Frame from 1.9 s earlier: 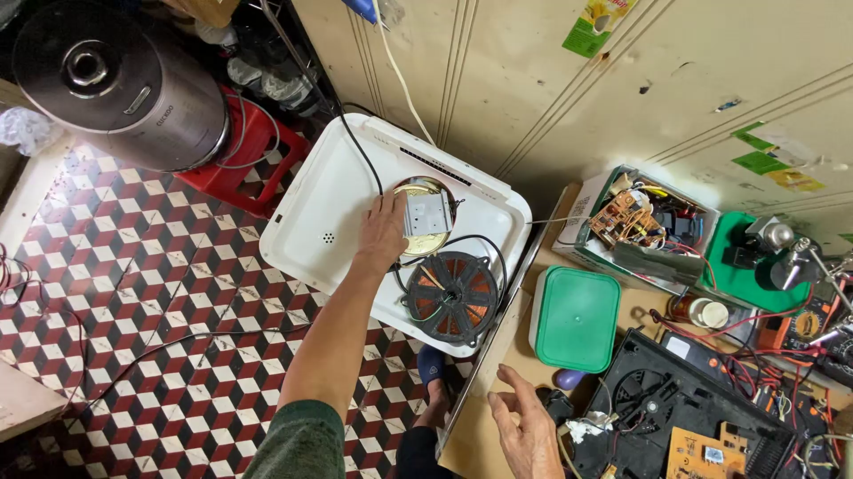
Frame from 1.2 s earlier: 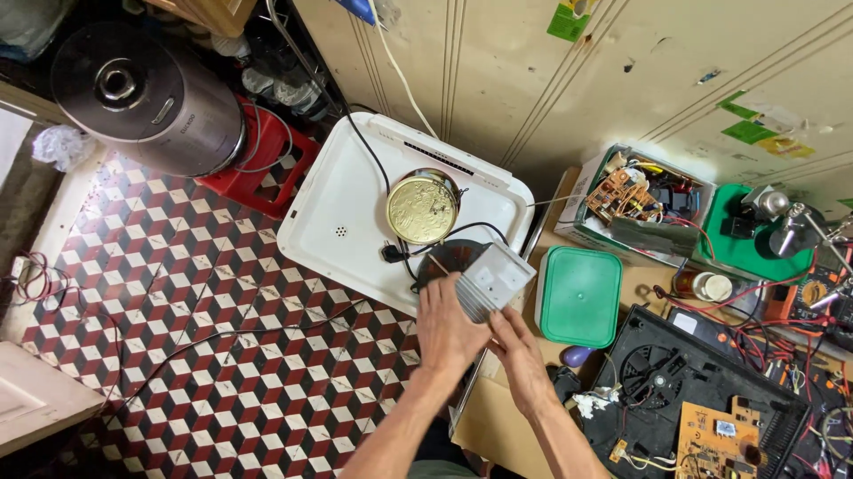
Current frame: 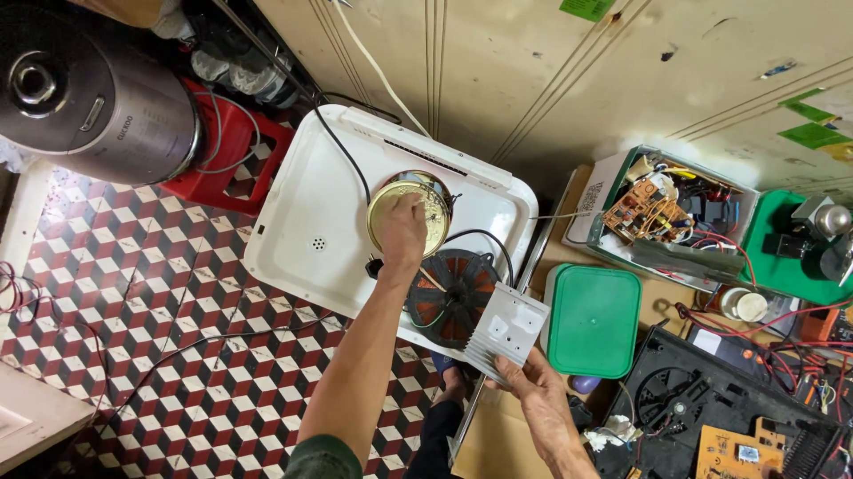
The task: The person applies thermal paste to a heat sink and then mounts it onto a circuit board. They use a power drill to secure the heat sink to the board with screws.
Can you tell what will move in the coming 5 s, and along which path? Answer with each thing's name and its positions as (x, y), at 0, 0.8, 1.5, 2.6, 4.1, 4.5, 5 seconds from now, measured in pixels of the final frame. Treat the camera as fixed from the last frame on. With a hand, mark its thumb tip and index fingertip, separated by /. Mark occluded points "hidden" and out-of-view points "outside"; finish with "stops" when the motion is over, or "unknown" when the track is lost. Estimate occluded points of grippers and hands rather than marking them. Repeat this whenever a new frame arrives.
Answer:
finned aluminium heat sink: (507, 333) (539, 406) outside outside outside outside outside
round gold tin lid: (408, 220) (427, 262) (576, 347) (585, 350) stops
left hand: (420, 205)/(418, 196) (395, 277)/(396, 268) (547, 348)/(538, 331) (627, 401)/(638, 378) (627, 356)/(632, 335) (633, 351)/(630, 334) (618, 341)/(613, 333)
right hand: (503, 359)/(496, 345) (535, 438)/(528, 413) outside outside outside outside outside

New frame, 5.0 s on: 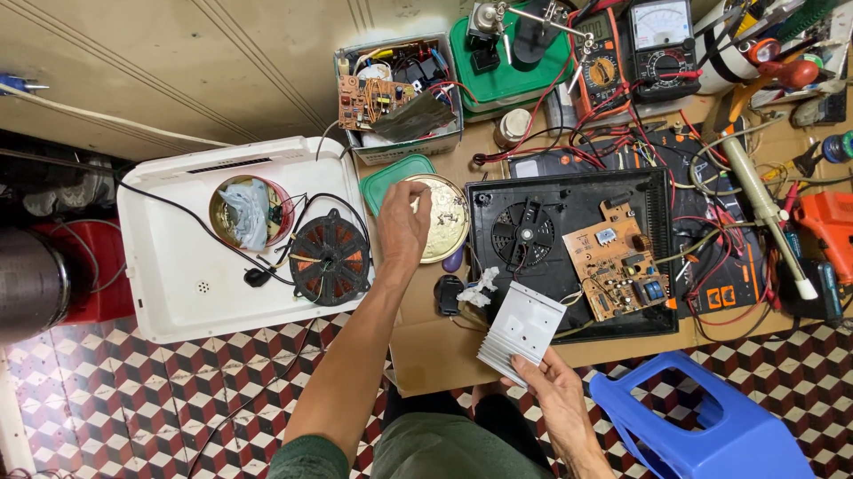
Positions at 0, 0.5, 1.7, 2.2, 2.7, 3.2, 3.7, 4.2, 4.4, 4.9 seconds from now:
finned aluminium heat sink: (521, 333) (514, 329) (503, 328) (506, 330) (506, 330) (509, 328) (509, 330) (511, 330) (513, 329) (537, 314)
small metal screws: (414, 201) (401, 219) hidden hidden hidden hidden hidden (444, 255) (465, 287) (481, 296)
left hand: (428, 193)/(420, 189) (401, 218)/(402, 215) (432, 243)/(454, 211) (443, 229)/(457, 194) (436, 241)/(452, 202) (438, 240)/(455, 203) (434, 247)/(446, 206) (450, 258)/(440, 252) (459, 296)/(458, 286) (473, 309)/(478, 296)
right hand: (517, 358)/(510, 346) (511, 357)/(505, 340) (501, 355)/(496, 340) (503, 355)/(498, 344) (503, 353)/(495, 339) (505, 352)/(497, 338) (503, 354)/(498, 342) (506, 353)/(500, 339) (510, 353)/(503, 341) (537, 338)/(526, 327)

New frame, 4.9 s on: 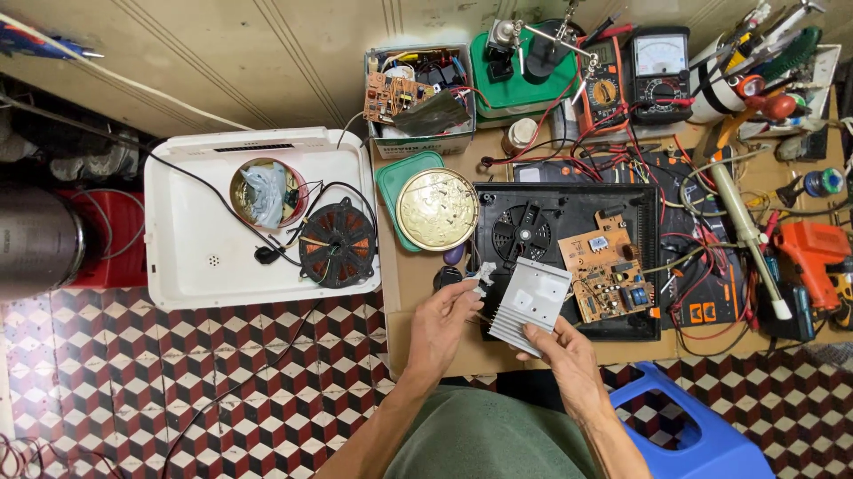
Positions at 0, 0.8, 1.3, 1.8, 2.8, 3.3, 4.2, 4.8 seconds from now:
finned aluminium heat sink: (530, 306) (586, 284) (585, 273) (582, 272) (647, 270) (604, 271) (673, 298) (673, 298)
small metal screws: (478, 283) (436, 219) (436, 221) (439, 216) (521, 269) (570, 300) (631, 282) (642, 276)
left hand: (469, 294)/(475, 284) (436, 225)/(434, 218) (436, 218)/(435, 222) (442, 219)/(435, 214) (430, 212)/(423, 213) (559, 286)/(562, 285) (612, 276)/(612, 272) (630, 276)/(630, 276)
right hand: (528, 328)/(520, 318) (585, 303)/(567, 295) (584, 294)/(566, 288) (582, 294)/(566, 285) (634, 287)/(631, 283) (566, 304)/(594, 280) (652, 291)/(651, 278) (658, 282)/(651, 273)

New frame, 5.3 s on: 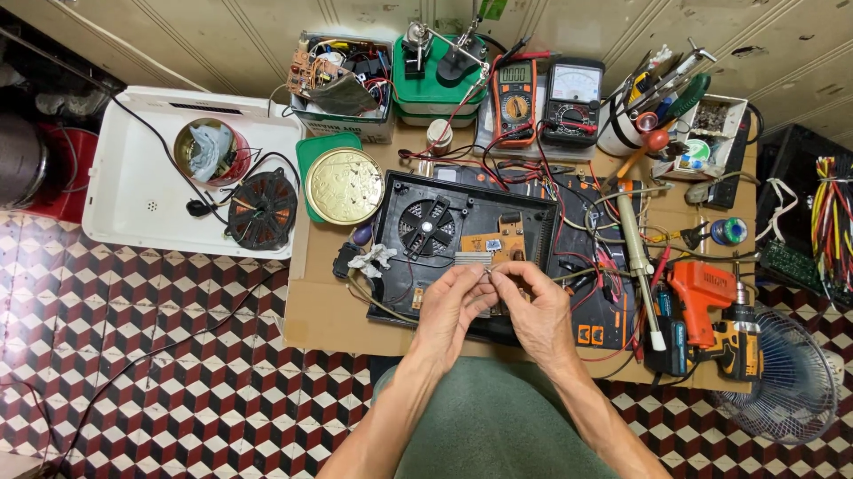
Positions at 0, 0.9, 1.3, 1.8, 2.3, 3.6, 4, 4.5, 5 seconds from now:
finned aluminium heat sink: (473, 271) (473, 271) (473, 271) (473, 271) (465, 286) (474, 283) (478, 276) (464, 219) (496, 232)
small metal screws: (488, 270) (481, 279) (488, 305) (493, 311) (519, 299) (519, 311) stops
left hand: (474, 269)/(481, 272) (469, 276)/(475, 278) (479, 304)/(484, 309) (482, 313)/(490, 319) (479, 295)/(441, 273) (484, 319)/(449, 272) (473, 314)/(453, 263) (463, 235)/(461, 228) (477, 273)/(493, 214)
right hand: (497, 278)/(497, 271) (490, 282)/(492, 276) (497, 312)/(498, 302) (502, 318)/(502, 310) (523, 301)/(521, 301) (526, 307)/(522, 309) stops

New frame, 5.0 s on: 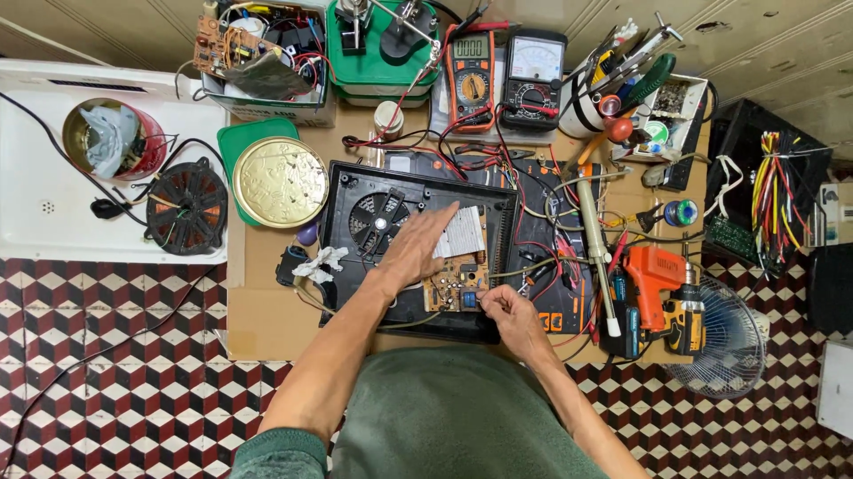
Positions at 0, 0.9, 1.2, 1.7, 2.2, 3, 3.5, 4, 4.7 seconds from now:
finned aluminium heat sink: (457, 233) (450, 228) (441, 242) (464, 293) (458, 295) (452, 301) (449, 306) (443, 303) (448, 277)
orange circuit board with blue components: (456, 269) (451, 271) (454, 287) (467, 277) (464, 276) (472, 290) (458, 290) (458, 283) (473, 293)
left hand: (439, 265)/(453, 203) (439, 242)/(414, 252) (440, 263)/(433, 266) (452, 313)/(429, 301) (445, 316)/(429, 291) (440, 309)/(428, 275) (428, 318)/(411, 305) (422, 315)/(412, 301) (426, 295)/(413, 283)
right hand: (486, 300)/(483, 305) (494, 295)/(491, 298) (503, 294)/(500, 300) (512, 272)/(507, 273) (506, 265)/(501, 266) (505, 308)/(501, 309) (494, 311)/(493, 311) (503, 312)/(498, 310) (494, 335)/(488, 332)

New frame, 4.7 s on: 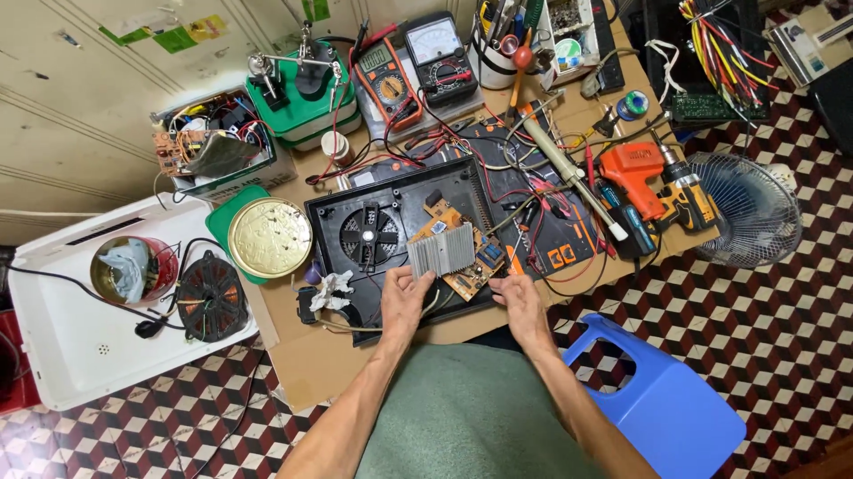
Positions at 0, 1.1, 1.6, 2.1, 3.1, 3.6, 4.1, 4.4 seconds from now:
finned aluminium heat sink: (441, 251) (380, 278) (391, 277) (386, 272) (402, 275) (400, 277) (396, 281) (391, 283)
small metal screws: hidden (489, 288) (477, 291) stops
left hand: (430, 275)/(416, 272) (345, 261)/(363, 257) (370, 253)/(387, 254) (360, 246)/(382, 247) (370, 252)/(396, 247) (371, 264)/(385, 247) (367, 269)/(383, 252) (378, 282)/(382, 255)
right hand: (507, 283)/(502, 284) (497, 289)/(491, 288) (487, 290)/(481, 288) (486, 287)/(481, 284) (481, 295)/(478, 291) (482, 293)/(476, 285) stops

